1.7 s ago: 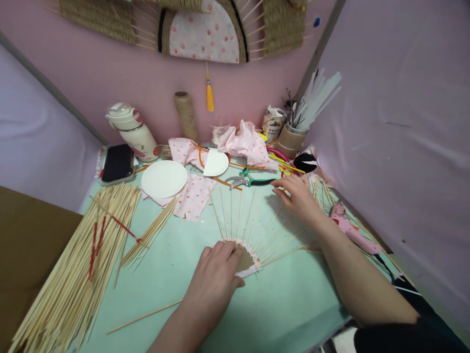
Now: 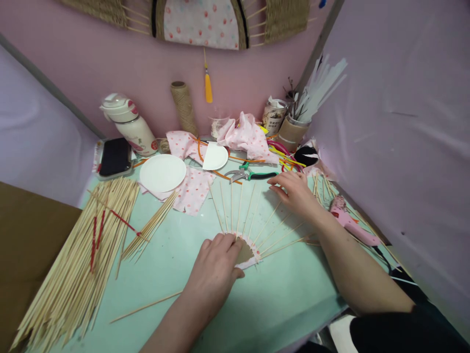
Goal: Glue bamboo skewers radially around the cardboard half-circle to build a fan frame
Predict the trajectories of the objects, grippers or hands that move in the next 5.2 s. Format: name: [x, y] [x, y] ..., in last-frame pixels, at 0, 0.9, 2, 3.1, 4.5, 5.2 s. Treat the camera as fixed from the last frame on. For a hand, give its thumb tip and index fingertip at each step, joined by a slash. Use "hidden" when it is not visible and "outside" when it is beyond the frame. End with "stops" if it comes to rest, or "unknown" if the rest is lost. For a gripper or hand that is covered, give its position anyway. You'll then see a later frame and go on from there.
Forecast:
bamboo skewer: [268, 222] [260, 223] [254, 223] [256, 242] [268, 268] [269, 263]
left hand: [237, 268]/[245, 247] [238, 267]/[245, 247] [237, 266]/[245, 246] [232, 245]/[241, 251] [231, 257]/[244, 248] [234, 253]/[245, 242]
right hand: [270, 186]/[268, 186] [260, 202]/[255, 205] [263, 205]/[263, 209] [270, 215]/[266, 222] [282, 230]/[277, 227] [281, 229]/[275, 225]

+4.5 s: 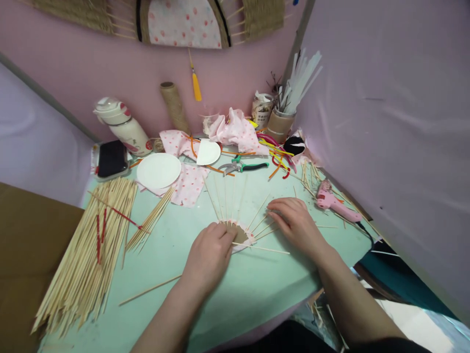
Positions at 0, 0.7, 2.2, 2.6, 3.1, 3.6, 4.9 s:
right hand: [271, 213]/[267, 211] [270, 212]/[266, 210] [239, 208]/[240, 210] [239, 208]/[238, 209] [241, 207]/[239, 210] [241, 209]/[238, 212] [241, 212]/[238, 215]

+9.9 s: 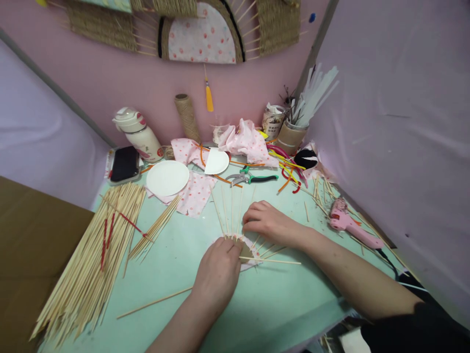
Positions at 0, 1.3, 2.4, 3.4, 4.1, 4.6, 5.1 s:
pink hot glue gun: [350, 224] [350, 224] [350, 224] [350, 224] [345, 219] [359, 224] [301, 244]
bamboo skewer: [269, 260] [269, 260] [269, 259] [269, 252] [282, 282] [286, 281] [279, 305]
left hand: [234, 253]/[243, 249] [235, 255]/[244, 250] [234, 253]/[243, 250] [232, 252]/[243, 250] [251, 257]/[253, 263] [249, 260]/[253, 263] [244, 272]/[246, 277]
right hand: [249, 230]/[244, 233] [250, 228]/[244, 233] [249, 229]/[244, 233] [274, 221]/[264, 221] [343, 224]/[348, 221] [360, 237]/[357, 225] [311, 255]/[291, 242]

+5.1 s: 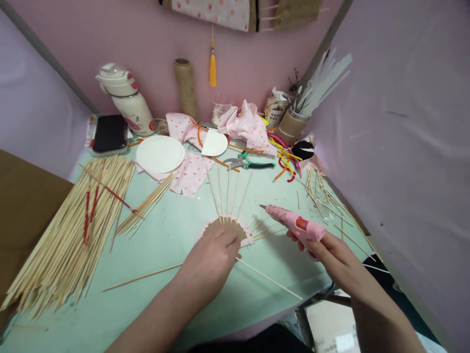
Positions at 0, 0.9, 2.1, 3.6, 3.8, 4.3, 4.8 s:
pink hot glue gun: [296, 225] [269, 233] [269, 236] hidden hidden [258, 214] [258, 216]
bamboo skewer: [269, 278] [269, 278] [269, 274] hidden hidden [245, 234] [246, 231]
long translucent glue stick: hidden hidden hidden [313, 104] [312, 100] [391, 104] [360, 202]
right hand: [304, 234]/[284, 224] [280, 243]/[266, 236] [280, 247]/[270, 245] [309, 100]/[313, 98] [315, 92]/[317, 93] [469, 67]/[462, 83] [378, 197]/[378, 195]

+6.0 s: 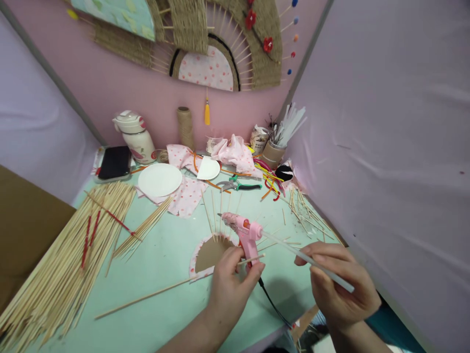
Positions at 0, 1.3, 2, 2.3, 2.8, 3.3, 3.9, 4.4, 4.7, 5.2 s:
pink hot glue gun: [245, 230] [262, 239] [269, 243] [264, 249] [261, 248] [261, 248] [262, 246] [261, 244] [261, 243] [290, 225]
bamboo skewer: [250, 260] hidden outside [269, 312] [266, 305] [265, 303] [265, 304] [264, 303] [266, 305] [261, 300]
long translucent glue stick: [307, 259] [351, 297] [361, 276] [342, 267] [330, 251] [329, 250] [328, 249] [326, 247] [325, 245] [362, 281]
left hand: [258, 260]/[253, 266] [321, 293]/[333, 268] [284, 306]/[280, 292] [235, 271]/[237, 263] [226, 271]/[232, 266] [226, 268]/[232, 266] [224, 271]/[232, 263] [225, 268]/[232, 263] [225, 269]/[231, 264] [229, 267]/[234, 258]
right hand: [310, 266]/[318, 260] [261, 247]/[253, 239] [264, 255]/[266, 265] [263, 258]/[272, 279] [261, 255]/[264, 274] [261, 255]/[262, 272] [261, 253]/[268, 273] [261, 251]/[268, 271] [260, 250]/[266, 269] [287, 232]/[280, 224]

